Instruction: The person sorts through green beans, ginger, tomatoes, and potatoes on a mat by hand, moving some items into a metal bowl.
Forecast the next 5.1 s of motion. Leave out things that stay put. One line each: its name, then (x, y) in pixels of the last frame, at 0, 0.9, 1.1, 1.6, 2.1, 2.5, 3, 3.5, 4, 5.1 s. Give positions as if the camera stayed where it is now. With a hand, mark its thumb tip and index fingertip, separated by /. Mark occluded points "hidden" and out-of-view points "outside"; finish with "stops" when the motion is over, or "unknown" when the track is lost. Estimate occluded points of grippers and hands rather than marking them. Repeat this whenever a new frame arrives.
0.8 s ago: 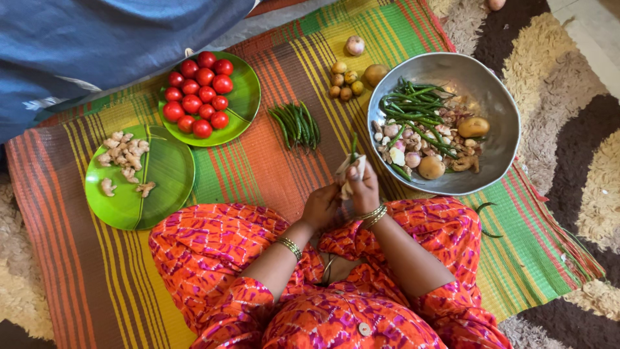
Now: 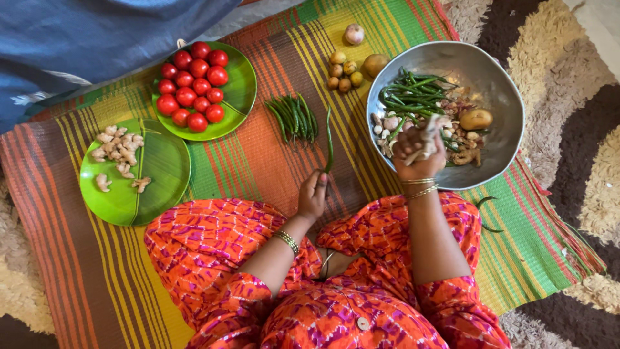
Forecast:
small whitish cloth: (427, 137) (340, 160) (341, 158) (350, 155) (355, 154) (351, 155) (350, 156) (345, 156) (396, 132) (376, 143)
long green chili: (329, 142) (339, 147) (341, 170) (349, 182) (364, 190) (281, 120) (284, 117) (284, 115) hidden hidden
left hand: (324, 177)/(329, 187) (337, 183)/(334, 192) (343, 187)/(334, 198) (353, 199)/(336, 207) (351, 213)/(337, 219) (293, 135)/(294, 149) (293, 138)/(285, 142) (296, 141)/(288, 143) (297, 143)/(292, 143) (311, 153)/(311, 151)
right hand: (434, 125)/(421, 127) (336, 154)/(331, 158) (341, 152)/(336, 159) (349, 147)/(344, 155) (356, 142)/(350, 152) (350, 145)/(346, 153) (348, 147)/(345, 156) (342, 150)/(341, 155) (392, 131)/(393, 124) (369, 142)/(369, 125)

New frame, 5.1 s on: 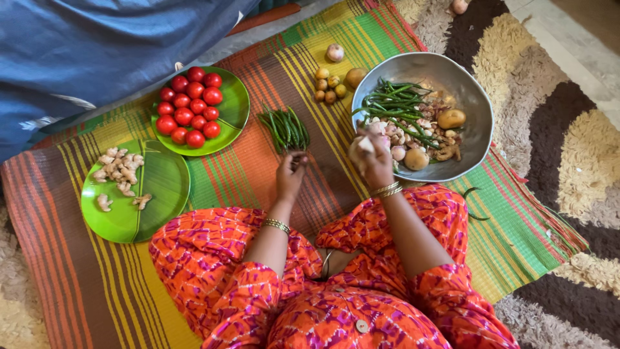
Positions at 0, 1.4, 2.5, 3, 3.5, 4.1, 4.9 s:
small whitish cloth: (365, 148) (344, 164) (328, 169) (339, 165) (336, 172) (333, 174) (431, 127)
curved green chili: hidden hidden (332, 157) (330, 157) (278, 123) (280, 123) hidden
left hand: (305, 163)/(305, 161) (334, 189)/(333, 187) (323, 175)/(327, 183) (328, 183)/(332, 186) (282, 139)/(282, 144) (293, 134)/(289, 144) (280, 139)/(278, 142)
right hand: (359, 148)/(358, 133) (344, 159)/(342, 149) (328, 166)/(328, 158) (337, 159)/(335, 156) (338, 164)/(336, 166) (334, 167)/(334, 171) (429, 138)/(428, 126)

